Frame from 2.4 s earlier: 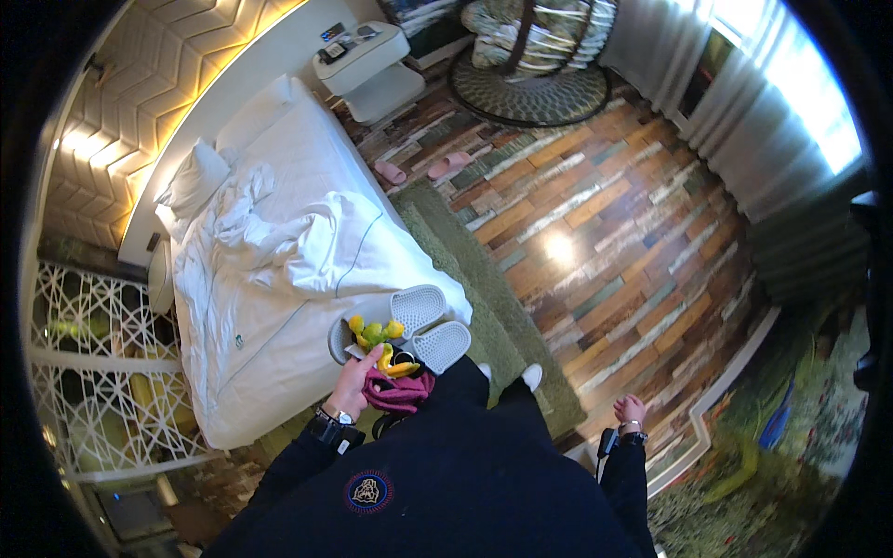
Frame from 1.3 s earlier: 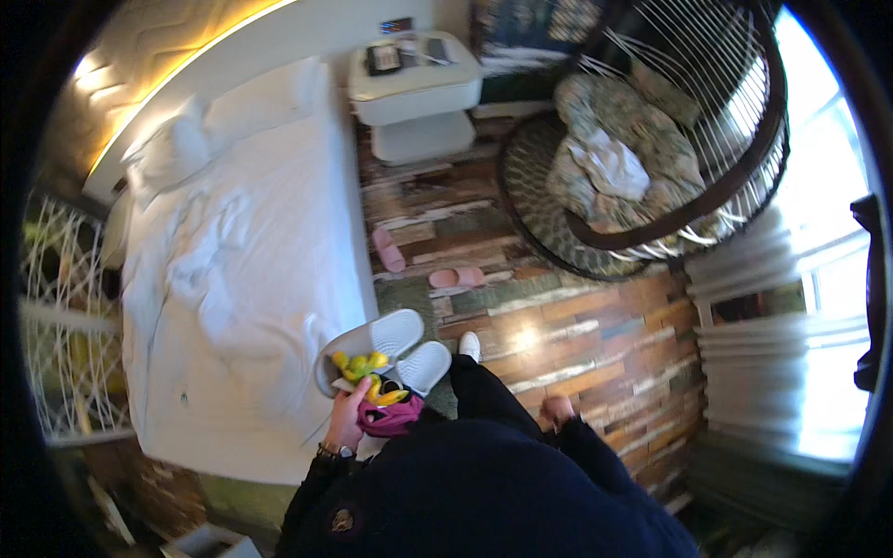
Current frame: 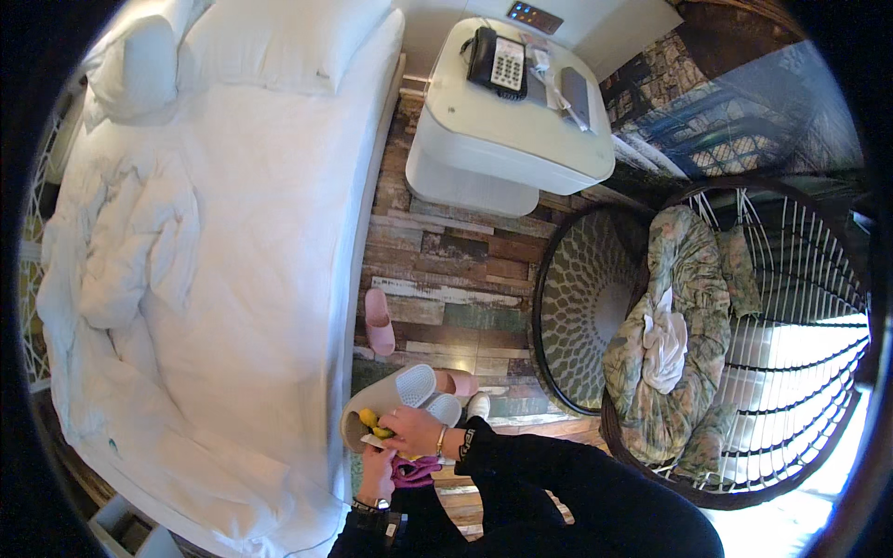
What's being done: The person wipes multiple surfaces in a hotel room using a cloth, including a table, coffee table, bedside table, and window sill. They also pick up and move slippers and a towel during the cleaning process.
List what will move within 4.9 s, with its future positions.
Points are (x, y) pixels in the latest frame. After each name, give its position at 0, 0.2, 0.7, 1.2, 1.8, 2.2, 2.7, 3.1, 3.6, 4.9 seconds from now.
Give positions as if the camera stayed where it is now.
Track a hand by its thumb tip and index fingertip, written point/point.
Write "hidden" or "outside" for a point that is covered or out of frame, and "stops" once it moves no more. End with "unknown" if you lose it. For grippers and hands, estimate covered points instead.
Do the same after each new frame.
pair of grey slippers: (400, 400) (406, 380) (488, 257) (529, 213) (531, 209) (526, 214) (534, 217) (537, 218) (533, 216) (519, 229)
dark red cleaning cloth: (414, 470) (414, 459) (489, 348) (535, 275) (545, 268) (538, 273) (544, 275) (548, 276) (546, 273) (533, 285)
fruit peels with tissue: (377, 428) (379, 410) (470, 290) (510, 236) (519, 231) (513, 236) (522, 240) (525, 239) (523, 239) (510, 253)
black remote control: hidden hidden (500, 307) (558, 167) (557, 114) (554, 114) (554, 114) (565, 81) (568, 90) (578, 87)
grey and white box lid: (575, 98) (575, 98) (575, 98) (575, 98) (575, 98) (575, 98) (559, 102) (557, 80) (534, 78) (550, 70)
left hand: (396, 442)/(388, 428) (398, 426)/(389, 410) (478, 301)/(469, 294) (516, 242)/(505, 235) (527, 238)/(517, 233) (521, 244)/(510, 241) (528, 246)/(518, 242) (532, 247)/(521, 242) (530, 242)/(517, 241) (516, 257)/(506, 256)
right hand: (385, 444)/(385, 429) (391, 421)/(395, 411) (497, 316)/(495, 294) (583, 183)/(578, 182) (567, 122)/(564, 131) (564, 120)/(560, 130) (552, 124)/(556, 136) (564, 89)/(564, 98) (572, 80)/(577, 82) (542, 85)/(555, 69)

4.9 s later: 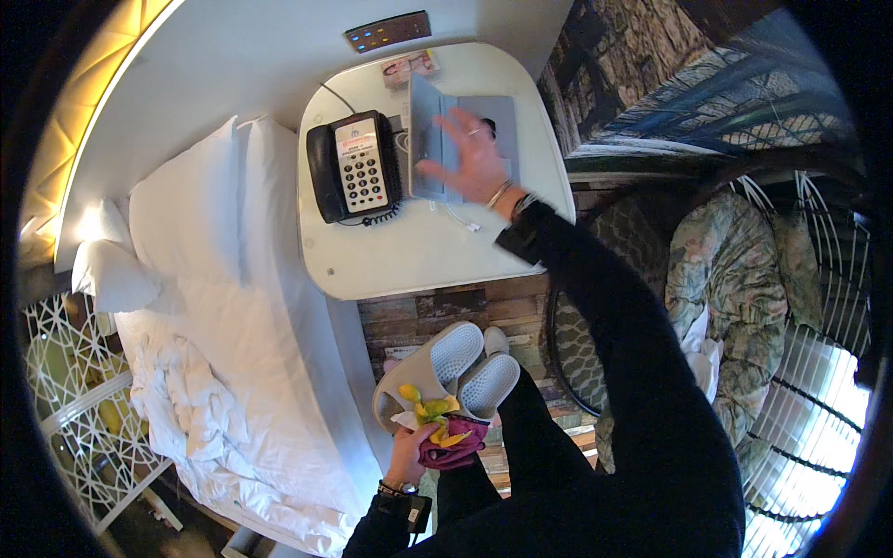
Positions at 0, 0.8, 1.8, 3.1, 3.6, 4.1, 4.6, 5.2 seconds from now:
pair of grey slippers: (448, 372) (458, 381) (408, 478) (405, 469) (435, 495) (531, 498) (522, 469) (601, 451)
pink slipper: hidden hidden (414, 369) (460, 418) (520, 433) (611, 438) (595, 486) outside
pink slipper: (484, 419) (484, 419) (484, 419) (480, 423) (535, 432) (637, 403) (600, 473) outside
white towel: (702, 356) (702, 356) (702, 356) (702, 356) (702, 356) (702, 356) (682, 424) (616, 503)
dark red cleaning cloth: (452, 445) (449, 449) (404, 519) (404, 514) (426, 539) (491, 550) (473, 518) (522, 495)
fruit peels with tissue: (431, 414) (432, 416) (398, 504) (388, 498) (410, 524) (490, 533) (483, 493) (553, 469)
grey and white box lid: (426, 137) (478, 132) hidden hidden (522, 350) stops
left hand: (433, 424)/(432, 412) (434, 429)/(430, 413) (398, 510)/(397, 500) (393, 505)/(389, 496) (415, 535)/(405, 517) (492, 546)/(487, 525) (482, 507)/(483, 484) (544, 483)/(556, 462)
right hand: (425, 167)/(441, 119) (467, 176)/(491, 144) (472, 419)/(477, 415) (461, 429)/(463, 416) (517, 452)/(520, 447) (646, 423)/(639, 412) (624, 482)/(617, 476) outside

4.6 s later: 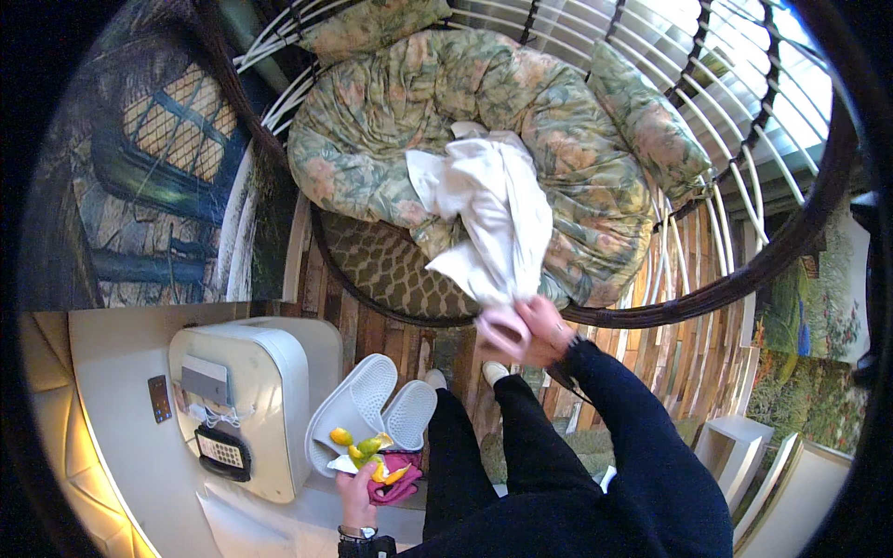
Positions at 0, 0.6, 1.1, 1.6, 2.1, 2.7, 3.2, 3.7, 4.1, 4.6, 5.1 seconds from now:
pair of grey slippers: (368, 414) (328, 352) (367, 357) (483, 401) (595, 394) (737, 358) (782, 350) (797, 427) (786, 487) (763, 539) (752, 554)
pink slipper: (491, 347) (664, 479) (726, 513) outside outside outside outside outside outside outside hidden
pink slipper: (504, 331) (681, 463) (749, 505) hidden outside outside hidden hidden hidden hidden hidden
white towel: (491, 216) (567, 314) (630, 344) (724, 472) (726, 554) (714, 540) (750, 550) outside outside outside hidden
dark red cleaning cloth: (396, 478) (352, 430) (370, 431) (433, 458) (532, 425) (707, 386) (770, 343) (794, 415) (787, 474) (768, 525) (756, 546)
fruit peels with tissue: (363, 455) (322, 396) (358, 390) (451, 428) (562, 406) (726, 369) (778, 342) (800, 416) (792, 474) (770, 529) (759, 546)
left hand: (373, 465)/(361, 449) (331, 409)/(323, 390) (357, 403)/(353, 385) (444, 440)/(449, 419) (552, 414)/(557, 400) (723, 379)/(719, 367) (777, 343)/(777, 343) (801, 415)/(799, 413) (793, 473)/(791, 471) (772, 527)/(770, 527) (760, 547)/(758, 544)
right hand: (517, 308)/(518, 312) (705, 460)/(707, 455) (758, 521)/(759, 518) unknown

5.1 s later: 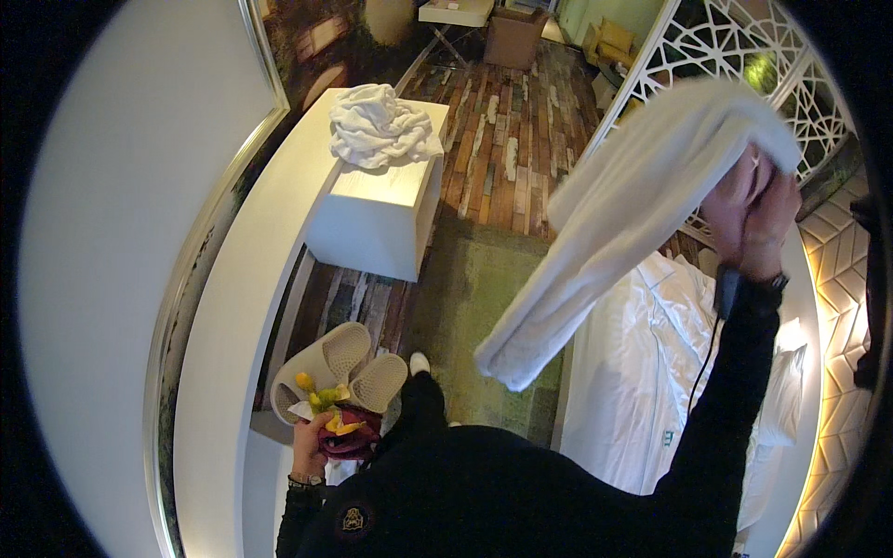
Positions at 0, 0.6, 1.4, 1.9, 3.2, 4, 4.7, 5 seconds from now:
pair of grey slippers: (338, 372) (351, 252) (389, 254) (399, 269) (454, 434) (388, 546) (385, 524) (378, 520)
pink slipper: (726, 216) (556, 114) (452, 83) (542, 218) (350, 383) (336, 487) (331, 499) (315, 501)
pink slipper: (746, 179) (571, 114) (463, 102) hidden (387, 367) (367, 475) (332, 482) (320, 485)
white towel: (635, 209) (425, 79) (349, 163) (349, 163) (349, 163) hidden hidden hidden
dark red cleaning cloth: (350, 434) (359, 305) (400, 278) (434, 286) (478, 392) (403, 519) (389, 512) (384, 515)
fruit peels with tissue: (324, 403) (339, 280) (375, 263) (404, 279) (470, 418) (397, 533) (389, 517) (382, 516)
left hand: (328, 414)/(324, 401) (343, 283)/(342, 284) (387, 265)/(380, 271) (410, 279)/(406, 284) (475, 411)/(472, 422) (399, 531)/(402, 532) (389, 517)/(391, 517) (382, 517)/(384, 516)
right hand: (780, 155)/(770, 146) outside (463, 66)/(455, 73) (512, 196)/(514, 201) (351, 367)/(354, 367) (339, 478)/(337, 478) (316, 483)/(317, 483) (316, 494)/(312, 486)

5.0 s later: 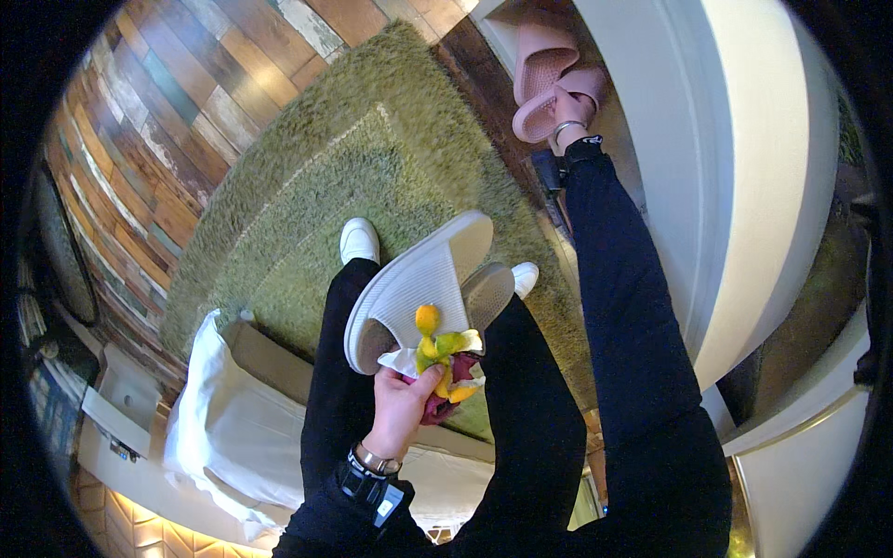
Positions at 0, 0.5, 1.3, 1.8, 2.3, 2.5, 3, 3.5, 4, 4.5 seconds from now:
pair of grey slippers: (426, 290) (426, 285) (421, 280) (416, 257) (491, 206) (569, 182) (588, 160) (598, 150) (583, 158) (583, 158)
pink slipper: (558, 106) (589, 82) (561, 85) stops
dark red cleaning cloth: (446, 392) (452, 386) (451, 376) (445, 350) (445, 337) (453, 342) (464, 356) (453, 346) (420, 428) outside
fruit peels with tissue: (440, 353) (440, 352) (438, 338) (426, 314) (431, 317) (439, 323) (456, 337) (458, 330) (413, 408) (394, 551)
left hand: (440, 367)/(435, 353) (444, 367)/(436, 349) (440, 356)/(433, 341) (429, 333)/(417, 308) (432, 332)/(434, 325) (442, 333)/(444, 327) (456, 349)/(458, 345) (462, 344)/(465, 339) (420, 409)/(421, 394) outside/(402, 544)
right hand: (556, 81)/(569, 86) (556, 69)/(590, 68) (538, 66)/(536, 67) (455, 269)/(430, 283) (531, 218)/(516, 211) (600, 202)/(585, 191) (626, 131)/(616, 125) (610, 143)/(605, 135) (429, 408)/(395, 387) (408, 557)/(376, 539)

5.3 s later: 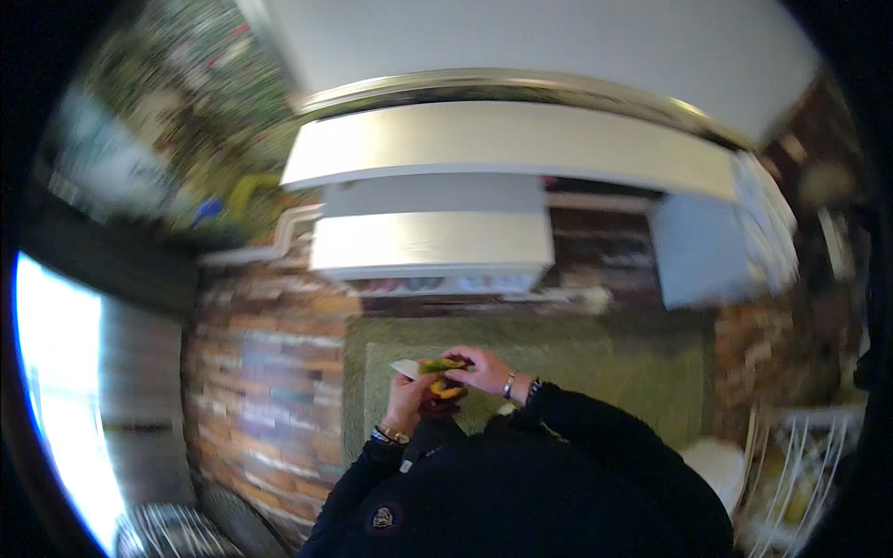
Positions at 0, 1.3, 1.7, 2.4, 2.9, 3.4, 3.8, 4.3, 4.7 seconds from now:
dark red cleaning cloth: (444, 395) (742, 271) (737, 224) (721, 179) (724, 160) (678, 153) (605, 136) (674, 174) (724, 182)
fruit peels with tissue: (433, 372) (737, 247) (721, 202) (670, 158) (675, 154) (666, 172) (616, 186) (595, 188) (625, 187)
left hand: (433, 372)/(432, 362) (738, 247)/(737, 244) (723, 200)/(720, 196) (672, 154)/(665, 154) (676, 151)/(667, 150) (666, 167)/(659, 168) (617, 183)/(606, 181) (594, 181)/(582, 181) (626, 183)/(617, 183)
right hand: (449, 376)/(447, 359) (755, 269)/(748, 265) (749, 218)/(742, 216) (713, 169)/(728, 165) (723, 157)/(726, 147) (671, 165)/(670, 143) (598, 151)/(592, 121) (672, 188)/(670, 168) (705, 173)/(719, 172)

